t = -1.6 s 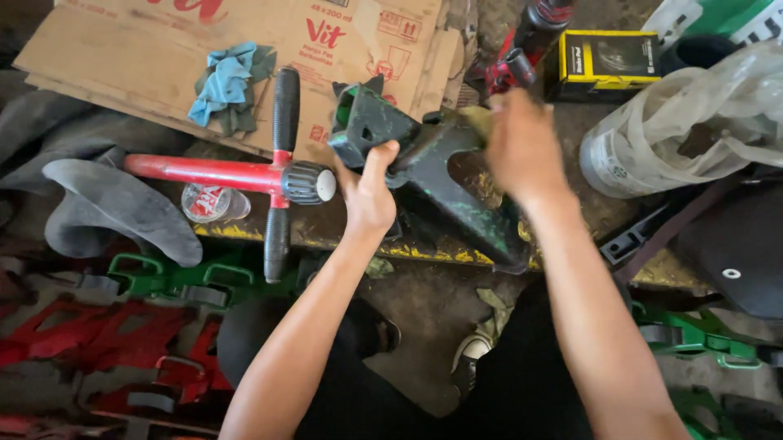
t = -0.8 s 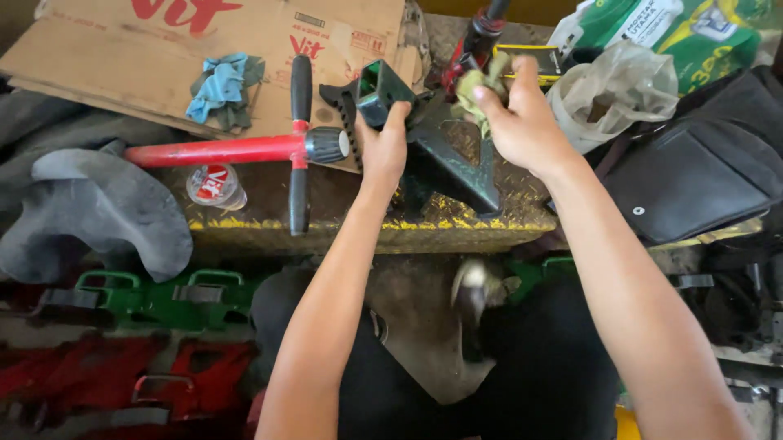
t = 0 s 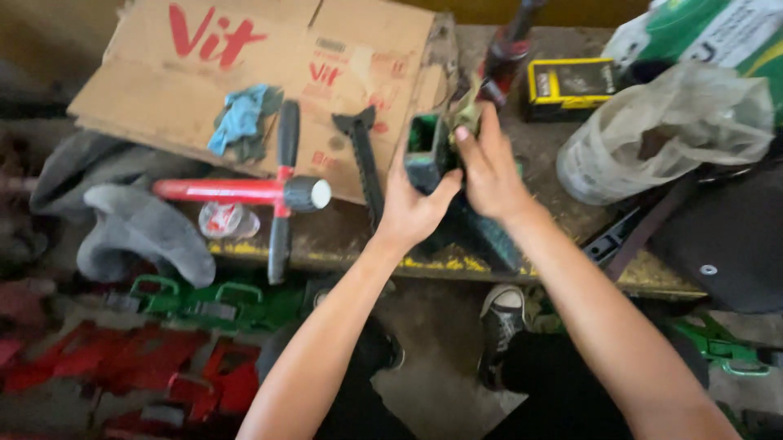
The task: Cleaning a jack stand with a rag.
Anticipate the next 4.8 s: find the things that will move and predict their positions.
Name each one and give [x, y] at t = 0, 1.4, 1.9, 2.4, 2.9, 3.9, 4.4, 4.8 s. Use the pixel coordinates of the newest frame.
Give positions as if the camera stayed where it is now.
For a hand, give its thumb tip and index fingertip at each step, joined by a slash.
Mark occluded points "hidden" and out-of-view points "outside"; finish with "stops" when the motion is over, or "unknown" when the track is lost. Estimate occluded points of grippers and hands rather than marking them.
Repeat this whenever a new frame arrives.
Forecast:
dark green metal jack stand: [448, 189] [480, 186] [478, 177] [484, 177] [482, 177] [478, 185] [471, 185] [472, 180]
yellow-green rag: [464, 110] [481, 97] [479, 106] [486, 108] [511, 138] [497, 102] [482, 95] [507, 89]
left hand: [459, 171]/[440, 123] [507, 169]/[461, 103] [466, 125]/[461, 98] [473, 151]/[476, 114] [468, 102]/[499, 120] [483, 86]/[507, 87] [473, 92]/[474, 84] [475, 85]/[493, 98]
right hand: [463, 130]/[455, 103] [509, 100]/[496, 105] [496, 145]/[506, 97] [521, 130]/[508, 104] [512, 151]/[493, 144] [517, 110]/[529, 75] [498, 117]/[497, 106] [506, 107]/[520, 93]

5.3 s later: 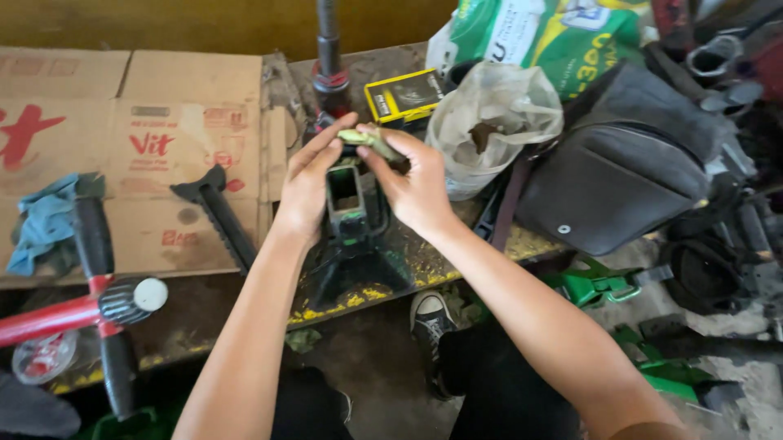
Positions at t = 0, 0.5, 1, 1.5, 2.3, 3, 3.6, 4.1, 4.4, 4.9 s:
yellow-green rag: [369, 142] [374, 141] [359, 131] [366, 141] [366, 136] [353, 141] [366, 135] [361, 140] [376, 154] [375, 148]
left hand: [340, 143]/[358, 120] [332, 138]/[341, 139] [333, 138]/[346, 137] [337, 142]/[354, 132] [335, 144]/[341, 137] [344, 159]/[341, 129] [355, 172]/[345, 128] stops
right hand: [363, 150]/[363, 131] [372, 154]/[371, 134] [374, 140]/[372, 136] [360, 160]/[372, 144] [365, 155]/[375, 147] [364, 161]/[357, 131] [375, 131]/[354, 150] [365, 151]/[360, 131] [382, 178]/[377, 161] [369, 159]/[379, 139]

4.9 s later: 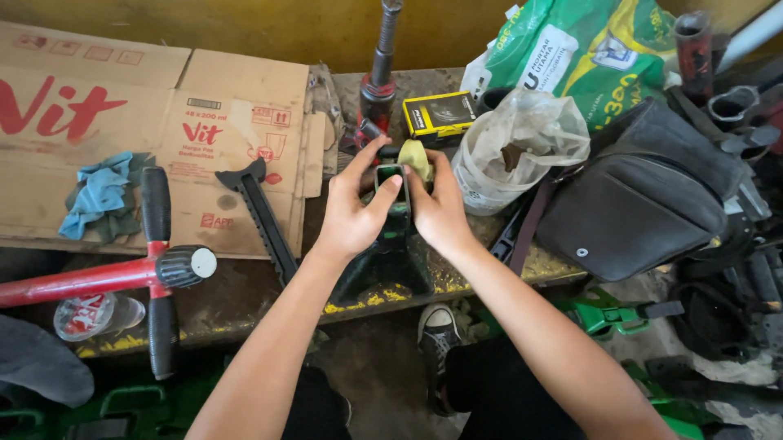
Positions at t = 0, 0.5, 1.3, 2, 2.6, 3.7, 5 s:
yellow-green rag: [415, 159] [419, 186] [429, 210] [423, 187] hidden [413, 179] [435, 205]
left hand: [395, 179]/[387, 137] [392, 184]/[387, 144] [394, 180]/[395, 142] [392, 182]/[396, 157] [385, 174]/[399, 168] [401, 177]/[393, 139] [399, 185]/[399, 167]
right hand: [409, 168]/[419, 151] [410, 200]/[423, 214] [420, 213]/[417, 207] [430, 207]/[422, 176] [414, 168]/[398, 146] [443, 156]/[421, 161] [428, 225]/[422, 218]

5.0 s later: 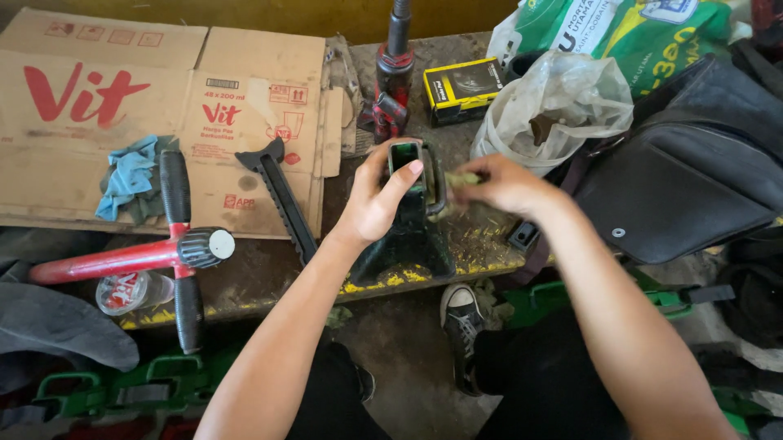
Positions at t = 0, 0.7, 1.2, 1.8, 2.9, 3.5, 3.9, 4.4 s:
yellow-green rag: [458, 186] [419, 240] [450, 238] [469, 175] [465, 129] [425, 128] [432, 132] [409, 132]
left hand: [416, 166]/[416, 147] [415, 167]/[414, 146] [413, 167]/[412, 148] [416, 168]/[416, 150] [415, 166]/[416, 156] [417, 167]/[426, 150] [418, 170]/[423, 155] [400, 153]/[400, 134]
right hand: [450, 207]/[444, 200] [404, 269]/[431, 214] [423, 246]/[434, 216] [452, 186]/[443, 174] [465, 126]/[462, 103] [429, 141]/[428, 100] [430, 156]/[429, 135] [428, 150]/[399, 143]

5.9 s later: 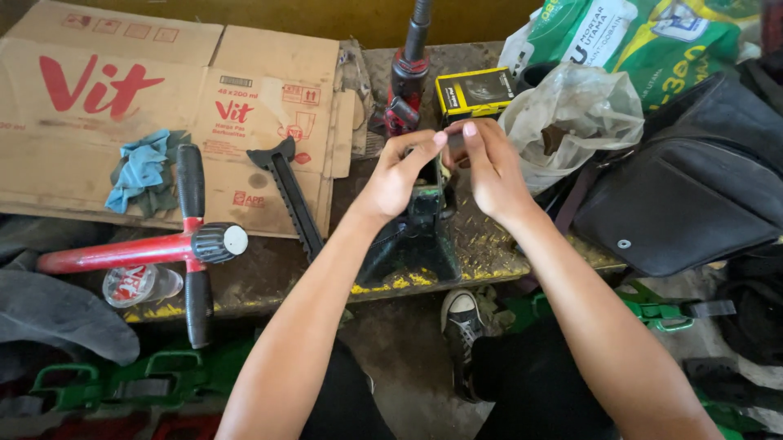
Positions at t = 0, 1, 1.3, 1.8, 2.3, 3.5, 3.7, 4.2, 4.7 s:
dark green metal jack stand: [416, 216] [420, 210] [425, 211] [430, 213] [418, 214] [436, 237] [437, 239] [420, 218] [416, 217]
yellow-green rag: [444, 171] [396, 160] [401, 168] [401, 189] [415, 208] [455, 211] [463, 211] [407, 191] [372, 178]
left hand: [440, 136]/[448, 167] [449, 217]/[405, 167] [451, 225]/[395, 170] [477, 261]/[412, 199] [470, 289]/[436, 228] [470, 209]/[458, 188] [477, 198]/[463, 198] [391, 177]/[406, 172] [378, 176]/[374, 178]
right hand: [472, 127]/[452, 133] [460, 140]/[446, 139] [458, 143]/[444, 142] [456, 150]/[443, 146] [458, 149]/[445, 147] [479, 144]/[459, 148] [484, 139]/[462, 145] [475, 142]/[457, 141] [460, 146]/[449, 149]

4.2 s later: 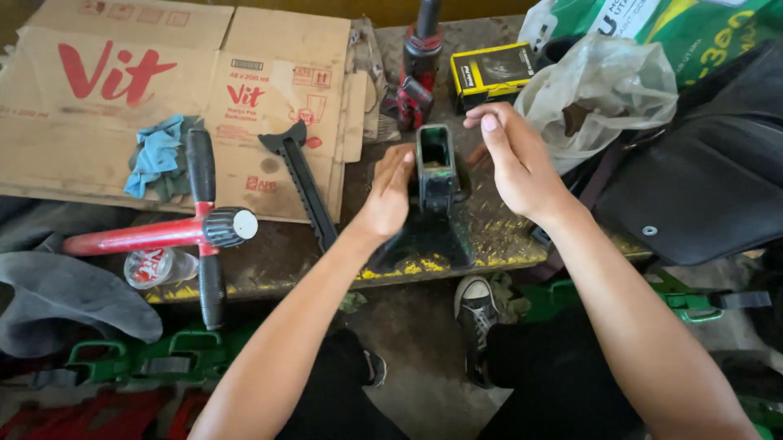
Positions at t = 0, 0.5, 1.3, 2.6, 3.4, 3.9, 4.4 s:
yellow-green rag: [418, 173] [383, 159] [403, 161] [374, 162] [407, 228] [387, 238] [399, 228]
left hand: [402, 158]/[418, 153] [389, 157]/[385, 159] [403, 157]/[403, 149] [374, 162]/[375, 162] [414, 235]/[407, 220] [391, 254]/[383, 232] [407, 255]/[375, 208]
right hand: [491, 120]/[471, 120] [474, 125]/[463, 128] [464, 143]/[458, 135] [466, 145]/[455, 151] [460, 149]/[451, 149] [456, 140]/[446, 143] [459, 148]/[442, 141]

